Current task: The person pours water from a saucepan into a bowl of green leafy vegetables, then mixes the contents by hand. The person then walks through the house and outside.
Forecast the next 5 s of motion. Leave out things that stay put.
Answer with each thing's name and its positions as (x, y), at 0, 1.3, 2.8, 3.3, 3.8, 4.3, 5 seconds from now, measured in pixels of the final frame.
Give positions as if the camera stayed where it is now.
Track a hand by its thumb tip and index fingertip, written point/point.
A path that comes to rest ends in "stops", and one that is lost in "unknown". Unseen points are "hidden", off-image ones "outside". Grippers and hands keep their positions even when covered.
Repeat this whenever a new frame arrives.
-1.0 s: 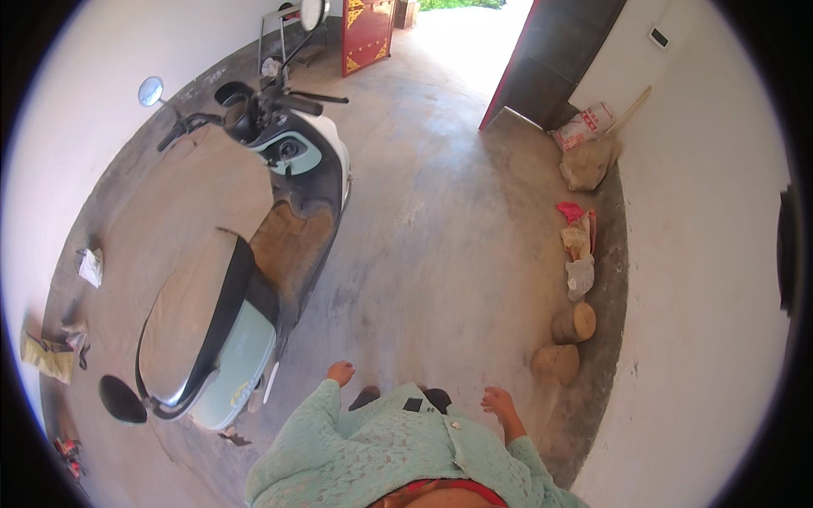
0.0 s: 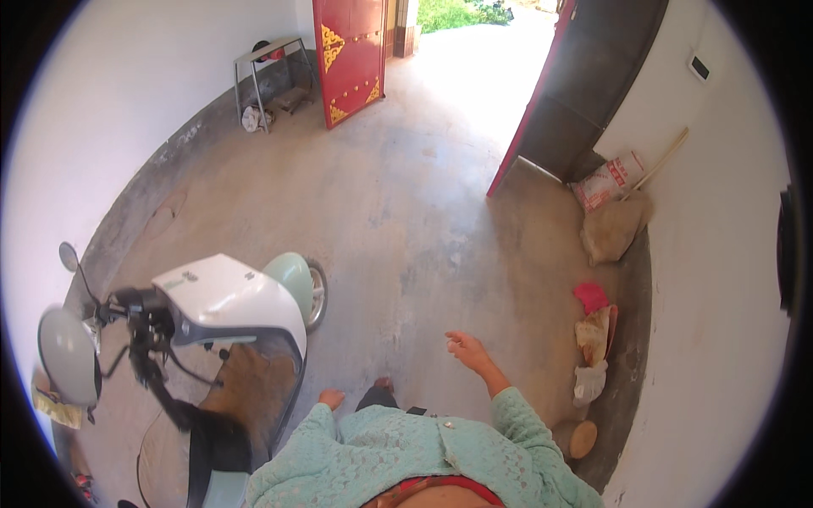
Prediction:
left hand: (342, 397)/(342, 397) (367, 259)/(365, 265) (392, 132)/(390, 136) (404, 97)/(402, 100) (410, 98)/(408, 102) (423, 84)/(421, 87) (435, 68)/(434, 70)
right hand: (451, 345)/(448, 336) (485, 206)/(483, 210) (482, 112)/(481, 117) (486, 115)/(484, 120) (488, 102)/(487, 106) (490, 85)/(490, 89) (497, 80)/(496, 83)

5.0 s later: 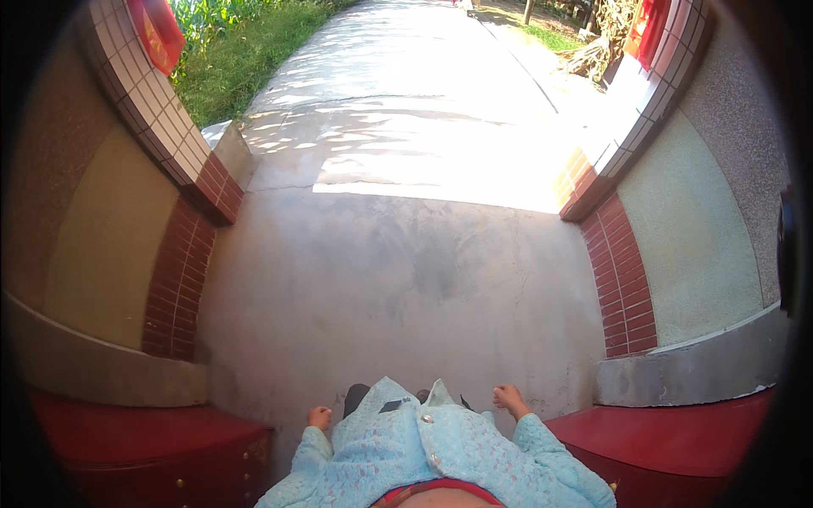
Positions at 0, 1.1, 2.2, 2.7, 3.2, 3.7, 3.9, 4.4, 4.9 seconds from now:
left hand: (329, 410)/(330, 411) (328, 254)/(328, 258) (401, 124)/(401, 128) (397, 136)/(396, 133) (441, 99)/(439, 102) (444, 86)/(444, 86) (445, 88)/(446, 87) (477, 72)/(478, 74) (484, 74)/(487, 74)
right hand: (495, 390)/(492, 389) (485, 228)/(483, 232) (503, 160)/(503, 168) (508, 119)/(508, 123) (519, 107)/(517, 113) (531, 104)/(529, 108) (535, 100)/(533, 104) (536, 89)/(535, 93) (549, 93)/(548, 96)

